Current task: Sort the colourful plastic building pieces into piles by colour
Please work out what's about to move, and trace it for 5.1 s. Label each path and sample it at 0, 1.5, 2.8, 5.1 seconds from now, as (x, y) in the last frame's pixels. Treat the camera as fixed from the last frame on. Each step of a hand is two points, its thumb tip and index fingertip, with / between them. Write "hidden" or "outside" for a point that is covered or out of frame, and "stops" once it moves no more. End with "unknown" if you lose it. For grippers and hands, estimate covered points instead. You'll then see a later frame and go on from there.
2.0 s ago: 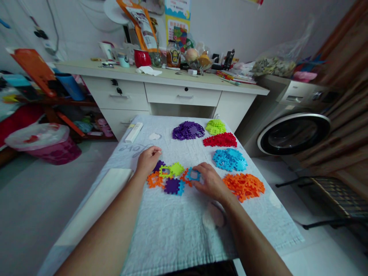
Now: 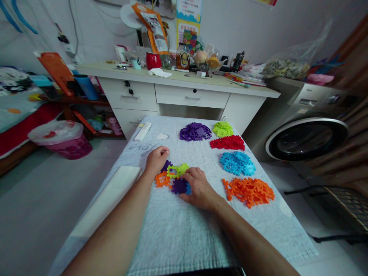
purple square piece: (180, 186) (199, 129) hidden hidden
lime green frame piece: (173, 172) (173, 172) (173, 164) (228, 127)
right hand: (180, 197)/(180, 179) (200, 131)/(200, 126) (173, 171)/(170, 163) (221, 119)/(225, 120)

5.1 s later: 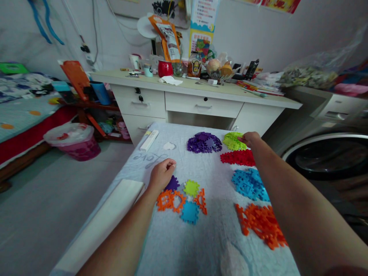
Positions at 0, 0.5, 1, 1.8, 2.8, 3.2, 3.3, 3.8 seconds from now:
lime green solid square piece: (191, 188) (191, 188) (191, 189) (196, 175) (237, 130) (237, 132) (238, 134) hidden
right hand: (233, 131)/(238, 132) (222, 142)/(223, 139) (190, 201)/(191, 184) (200, 176)/(200, 172) (236, 134)/(239, 131) (239, 135)/(242, 132) (240, 136)/(242, 133) (234, 135)/(234, 132)

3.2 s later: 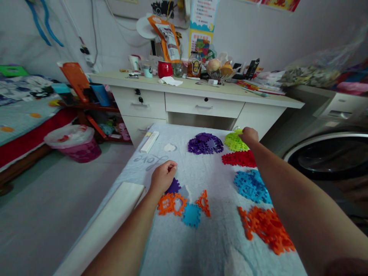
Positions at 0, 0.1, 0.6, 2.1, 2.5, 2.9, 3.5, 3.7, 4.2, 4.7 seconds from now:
orange triangle piece: (203, 203) (203, 203) (203, 203) (260, 221) (260, 226) (264, 253) stops
blue solid square piece: (191, 215) (191, 215) (191, 215) (191, 215) (191, 215) (191, 215) (191, 216) (193, 213) (212, 203) (263, 177)
right hand: (241, 136)/(243, 133) (241, 136)/(243, 133) (236, 136)/(236, 132) (256, 216)/(252, 219) (256, 216)/(251, 220) (259, 215)/(253, 215) (189, 234)/(189, 207) (193, 226)/(192, 212) (217, 199)/(213, 199) (273, 178)/(271, 177)

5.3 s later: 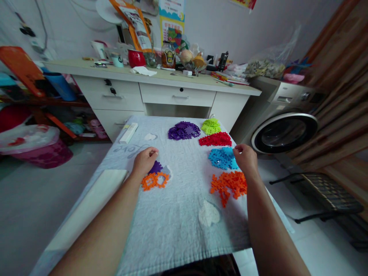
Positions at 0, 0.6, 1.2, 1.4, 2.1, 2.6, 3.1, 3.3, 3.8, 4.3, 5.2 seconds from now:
orange square frame piece: (149, 182) (150, 181) (165, 176) (169, 175) (213, 171) (230, 180) hidden hidden hidden hidden hidden
orange pentagon frame piece: (162, 180) (162, 180) (162, 180) (162, 180) (162, 180) (162, 180) (162, 180) (162, 180) (175, 174) (212, 172) hidden
purple gear-shaped piece: (156, 168) (156, 168) (156, 168) (156, 168) (158, 168) (163, 167) (167, 162) stops
left hand: (157, 154)/(158, 153) (150, 148)/(151, 147) (153, 150)/(154, 149) (158, 155)/(159, 154) (161, 183)/(163, 160) (164, 181)/(168, 163) (171, 167)/(172, 157) (164, 157)/(167, 154) (161, 156)/(163, 154) stops
right hand: (236, 151)/(233, 150) (149, 196)/(150, 172) (161, 182)/(160, 171) (169, 181)/(169, 171) (209, 175)/(205, 165) (230, 182)/(222, 174) (226, 171)/(221, 166) (194, 173)/(189, 168) (176, 180)/(175, 171) (216, 178)/(207, 168) (229, 184)/(221, 173)

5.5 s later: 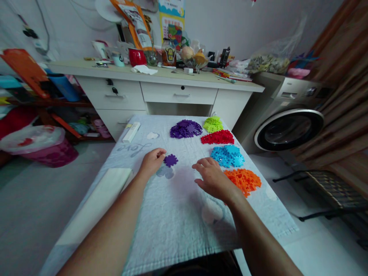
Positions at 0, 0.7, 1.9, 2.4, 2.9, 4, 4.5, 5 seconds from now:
purple gear-shaped piece: (171, 160) (170, 161) (188, 123) hidden hidden hidden hidden hidden
pile of orange pieces: (243, 180) (243, 180) (243, 180) (243, 180) (243, 180) (243, 180) (241, 185) (235, 186)
left hand: (164, 156)/(166, 154) (164, 156)/(167, 154) (163, 154)/(167, 154) (163, 155)/(167, 154) (164, 158)/(168, 157) (192, 178)/(189, 164) (234, 211)/(231, 174) (229, 201)/(229, 172)
right hand: (197, 180)/(192, 169) (174, 165)/(167, 157) (186, 121)/(189, 117) (174, 149)/(174, 144) (176, 169)/(174, 158) (250, 160)/(245, 162) (246, 167)/(243, 170) (235, 169)/(231, 171)

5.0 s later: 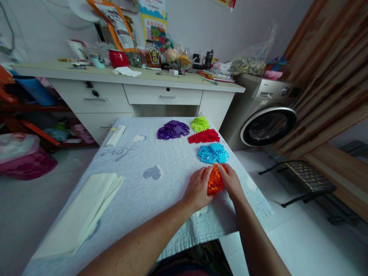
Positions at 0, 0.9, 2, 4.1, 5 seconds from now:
orange triangle piece: (212, 189) (212, 189) (193, 193) hidden hidden
pile of orange pieces: (215, 179) (173, 156) (166, 160) stops
pile of blue pieces: (213, 153) (213, 153) (210, 154) (163, 159) (164, 165)
pile of purple pieces: (173, 130) (173, 130) (173, 130) (172, 130) (165, 143)
left hand: (214, 195)/(212, 168) (176, 166)/(170, 145) (197, 199)/(197, 187) (166, 158)/(164, 149) (147, 149)/(149, 144)
right hand: (218, 165)/(215, 167) (180, 146)/(178, 149) (218, 143)/(219, 145) (170, 119)/(176, 120) (161, 144)/(160, 140)

